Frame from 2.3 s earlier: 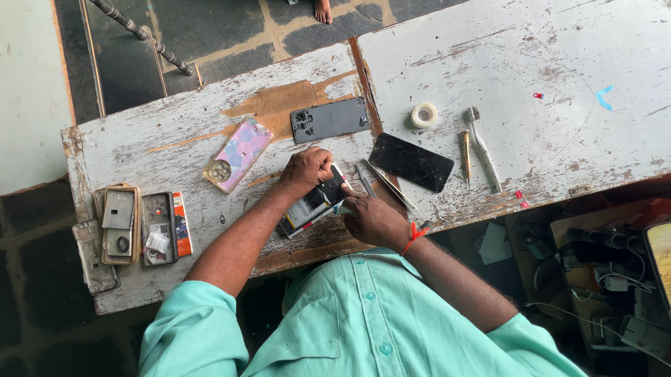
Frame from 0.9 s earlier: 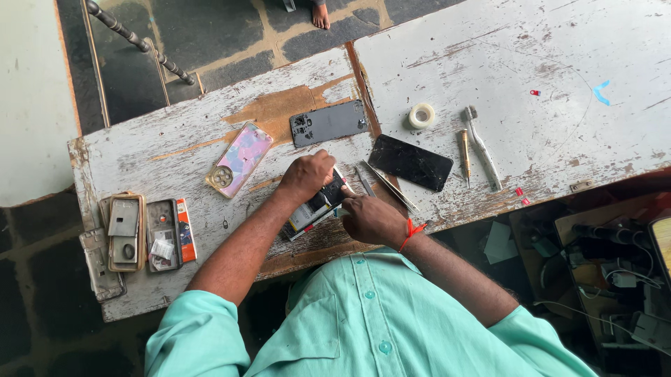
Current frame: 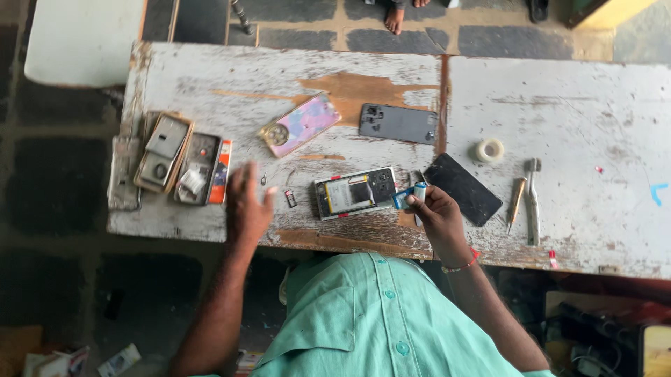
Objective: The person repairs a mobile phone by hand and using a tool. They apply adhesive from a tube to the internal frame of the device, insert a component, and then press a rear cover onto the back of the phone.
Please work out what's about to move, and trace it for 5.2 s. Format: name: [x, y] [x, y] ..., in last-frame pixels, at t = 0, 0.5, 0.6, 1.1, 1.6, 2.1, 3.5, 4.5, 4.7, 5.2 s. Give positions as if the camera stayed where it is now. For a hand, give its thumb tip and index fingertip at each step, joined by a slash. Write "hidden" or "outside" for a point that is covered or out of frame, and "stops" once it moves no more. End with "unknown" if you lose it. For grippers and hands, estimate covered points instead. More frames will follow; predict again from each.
blue and white glue tube: [410, 195] [351, 159] [348, 164] [367, 169] [351, 170] [357, 168] [390, 158] [395, 173] [396, 178] [401, 190]
left hand: [273, 185]/[251, 158] [316, 173]/[316, 159] [310, 175]/[310, 173] [279, 190]/[285, 180] [316, 181]/[313, 178] [310, 178]/[310, 178] [301, 180]/[293, 180] [316, 177]/[309, 176] stops
right hand: [411, 198]/[409, 197] [347, 171]/[350, 165] [342, 172]/[343, 163] [366, 178]/[367, 167] [348, 176]/[354, 169] [355, 173]/[361, 167] [388, 162]/[395, 156] [397, 174]/[398, 170] [398, 178]/[399, 175] [402, 192]/[402, 187]

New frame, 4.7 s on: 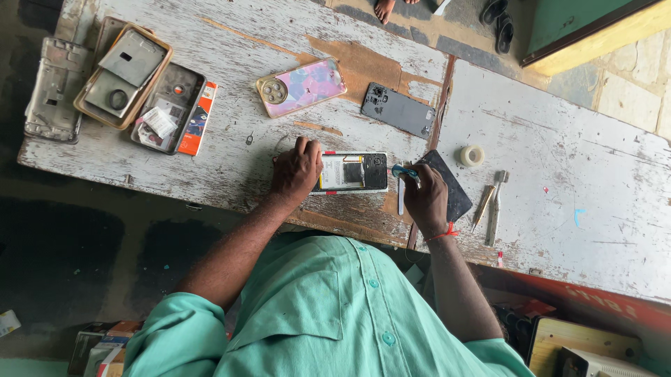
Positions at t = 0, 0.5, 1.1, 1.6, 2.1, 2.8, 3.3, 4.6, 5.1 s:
blue and white glue tube: [405, 173] [407, 185] [410, 193] [395, 200] [386, 203] [366, 201] [350, 199] [332, 197] [331, 188]
left hand: [321, 153]/[315, 149] [317, 156]/[310, 151] [317, 154]/[310, 158] [323, 203]/[323, 150] [323, 205]/[323, 149] [318, 203]/[313, 143] [301, 184]/[296, 141] [315, 201]/[304, 144] [318, 204]/[299, 144]
right hand: [406, 173]/[409, 170] [408, 187]/[409, 183] [406, 192]/[413, 190] [390, 204]/[400, 206] [381, 207]/[392, 209] [361, 204]/[369, 204] [346, 204]/[354, 199] [333, 204]/[336, 197] [333, 194]/[337, 187]

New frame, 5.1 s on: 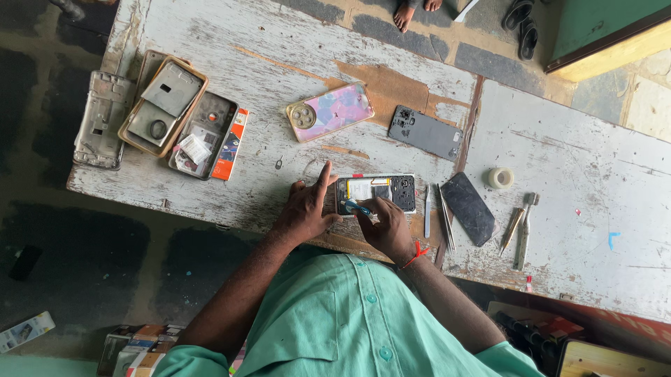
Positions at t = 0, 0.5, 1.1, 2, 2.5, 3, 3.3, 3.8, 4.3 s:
blue and white glue tube: [356, 207] [356, 196] [359, 187] [397, 188] [440, 190] [466, 195] [452, 199] [432, 222] [350, 261]
opened smartphone body: [375, 194] [376, 195] [376, 198] [381, 199] [398, 205] [409, 210] [410, 211] [436, 225] [436, 225]
left hand: [343, 222]/[325, 164] [344, 223]/[324, 164] [338, 224]/[324, 165] [338, 223]/[326, 165] [340, 223]/[332, 164] [346, 228]/[342, 167] [346, 226]/[340, 165] [359, 209]/[373, 208] [325, 227]/[333, 230]
right hand: [358, 213]/[362, 207] [359, 203]/[360, 194] [358, 194]/[361, 185] [386, 190]/[391, 184] [425, 189]/[432, 188] [442, 191]/[450, 190] [432, 196]/[440, 195] [393, 227]/[415, 206] [351, 247]/[345, 236]

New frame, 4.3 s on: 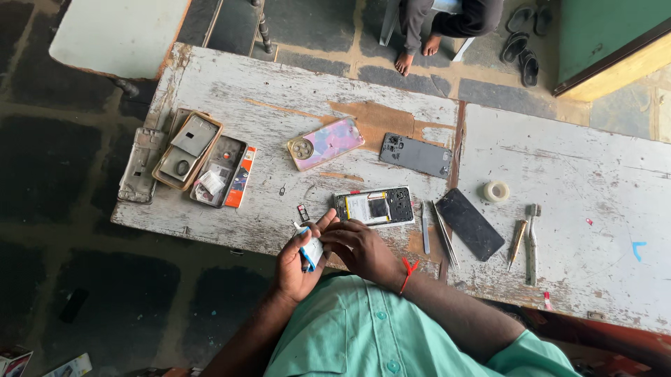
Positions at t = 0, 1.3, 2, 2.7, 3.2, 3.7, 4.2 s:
blue and white glue tube: [310, 249] [344, 237] [345, 237] [281, 211] [255, 216] [264, 228] [264, 228]
dark phone rear cover: [415, 155] [415, 155] [415, 155] [403, 156] [421, 138] [408, 198] [426, 234]
left hand: [305, 232]/[313, 236] [359, 237]/[347, 229] [342, 239]/[340, 226] [295, 216]/[274, 200] [268, 219]/[239, 195] [420, 188]/[414, 184] [462, 218]/[457, 220]
right hand: [330, 250]/[323, 239] [368, 226]/[361, 217] [357, 235]/[361, 230] [403, 173]/[416, 141] [435, 146]/[436, 143] [436, 212]/[428, 206] [475, 204]/[473, 203]

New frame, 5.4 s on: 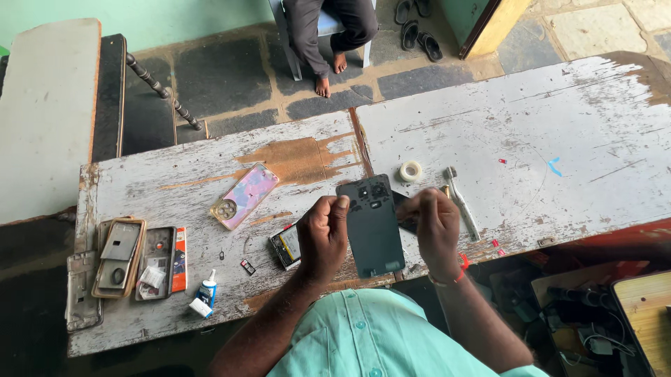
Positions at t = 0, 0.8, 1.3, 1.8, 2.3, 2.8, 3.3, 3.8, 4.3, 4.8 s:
dark phone rear cover: [372, 226] [394, 241] [387, 242] [379, 221] [328, 198] [309, 188] [311, 198] [297, 196] [294, 195] [296, 224]
left hand: [345, 200]/[342, 213] [358, 213]/[351, 187] [356, 189]/[353, 193] [362, 204]/[360, 205] [306, 189]/[307, 198] [321, 215]/[323, 214] [340, 226]/[339, 233] [330, 228]/[334, 235] [312, 232]/[312, 240] [282, 244]/[275, 214]
right hand: [428, 194]/[412, 207] [398, 220]/[392, 206] [393, 222]/[386, 208] [404, 205]/[399, 197] [363, 236]/[353, 236] [365, 211]/[359, 201] [357, 218]/[361, 213] [367, 210]/[365, 206] [365, 204]/[367, 196] [340, 235]/[338, 186]

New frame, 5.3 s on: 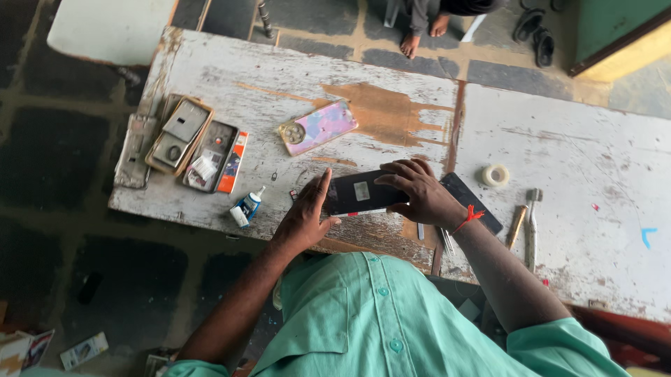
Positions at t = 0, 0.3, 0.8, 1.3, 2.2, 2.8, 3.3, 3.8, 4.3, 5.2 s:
opened smartphone body: [365, 199] [357, 196] [358, 193] [358, 190] [359, 191] [364, 185] [369, 177] [373, 172] [378, 170] [376, 183]
left hand: [340, 223]/[326, 169] [336, 222]/[320, 170] [334, 220]/[319, 165] [332, 220]/[316, 163] [338, 218]/[336, 164] [373, 212]/[373, 183] [374, 208]/[381, 176] [375, 208]/[387, 169] [382, 207]/[393, 168] [374, 213]/[378, 161]
right hand: [387, 213]/[377, 183] [385, 214]/[372, 175] [385, 215]/[373, 170] [401, 211]/[392, 161] [399, 209]/[391, 161] [404, 206]/[400, 197] [399, 198]/[400, 187] [389, 195]/[398, 173] [399, 205]/[401, 171] [395, 216]/[398, 170]

